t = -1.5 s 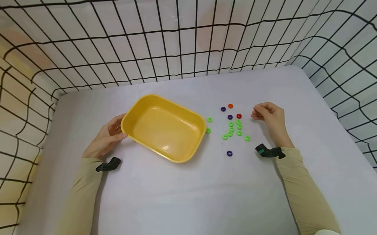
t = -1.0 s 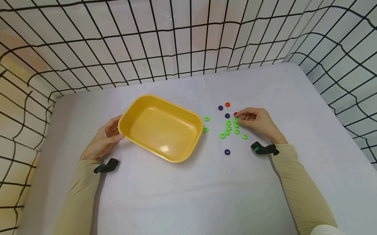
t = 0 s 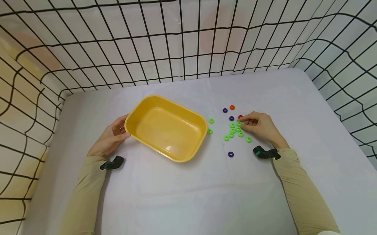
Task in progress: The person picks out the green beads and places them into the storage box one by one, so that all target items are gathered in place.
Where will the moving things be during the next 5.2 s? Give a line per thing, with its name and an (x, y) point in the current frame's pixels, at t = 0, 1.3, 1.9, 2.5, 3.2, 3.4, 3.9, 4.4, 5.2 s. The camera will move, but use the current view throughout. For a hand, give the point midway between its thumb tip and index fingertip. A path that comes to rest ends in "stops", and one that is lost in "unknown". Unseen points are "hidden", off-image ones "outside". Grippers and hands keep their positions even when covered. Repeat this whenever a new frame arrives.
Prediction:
green ring bead: (239, 124) (196, 97) (155, 114) (141, 129) stops
right hand: (243, 124) (200, 98) (158, 115) (143, 129) (144, 130) (144, 122) (196, 113) (240, 137) (250, 140)

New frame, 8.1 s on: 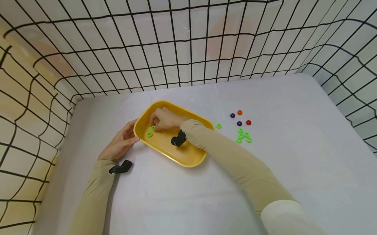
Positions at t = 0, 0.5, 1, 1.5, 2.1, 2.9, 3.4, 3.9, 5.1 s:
green ring bead: (249, 140) (249, 140) (249, 140) (249, 140) (249, 140) (249, 140) (249, 139) (249, 139) (168, 116)
right hand: (155, 129) (156, 129) (157, 128) (171, 110) (238, 137) (252, 141) (252, 140) (252, 141) (171, 117)

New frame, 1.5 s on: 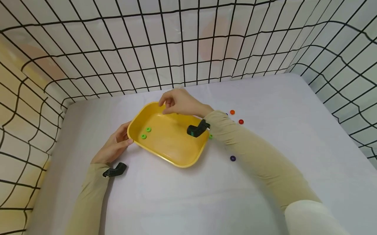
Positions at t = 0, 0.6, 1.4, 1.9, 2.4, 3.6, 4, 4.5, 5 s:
green ring bead: (242, 138) (242, 138) (242, 138) (242, 138) (242, 138) (162, 117) (152, 122) stops
right hand: (164, 111) (231, 136) (245, 139) (245, 139) (245, 139) (165, 118) (154, 123) stops

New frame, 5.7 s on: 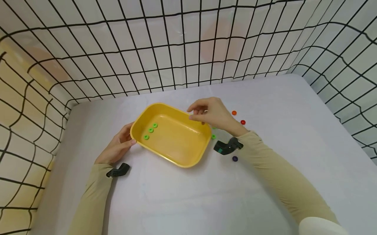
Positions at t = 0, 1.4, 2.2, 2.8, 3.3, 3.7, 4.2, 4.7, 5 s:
green ring bead: (241, 134) (241, 134) (241, 134) (243, 132) (234, 117) (180, 111) (156, 120) stops
right hand: (192, 116) (244, 132) (243, 135) (244, 133) (235, 118) (183, 112) (158, 119) (163, 121) (164, 120)

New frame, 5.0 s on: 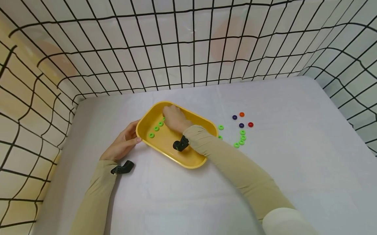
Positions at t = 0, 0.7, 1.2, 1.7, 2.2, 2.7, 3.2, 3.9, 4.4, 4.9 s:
right hand: (170, 119) (166, 111) (216, 119) (246, 139) (244, 144) stops

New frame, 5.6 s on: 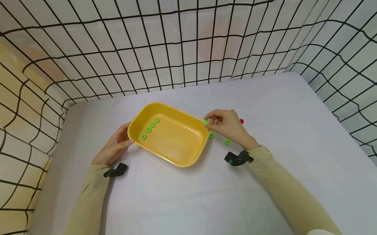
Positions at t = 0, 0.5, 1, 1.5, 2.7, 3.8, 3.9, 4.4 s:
green ring bead: (207, 121) (165, 119) (153, 130) (152, 140) stops
right hand: (208, 124) (167, 122) (155, 132) (154, 141) (154, 138) (235, 131) (238, 132) (239, 134)

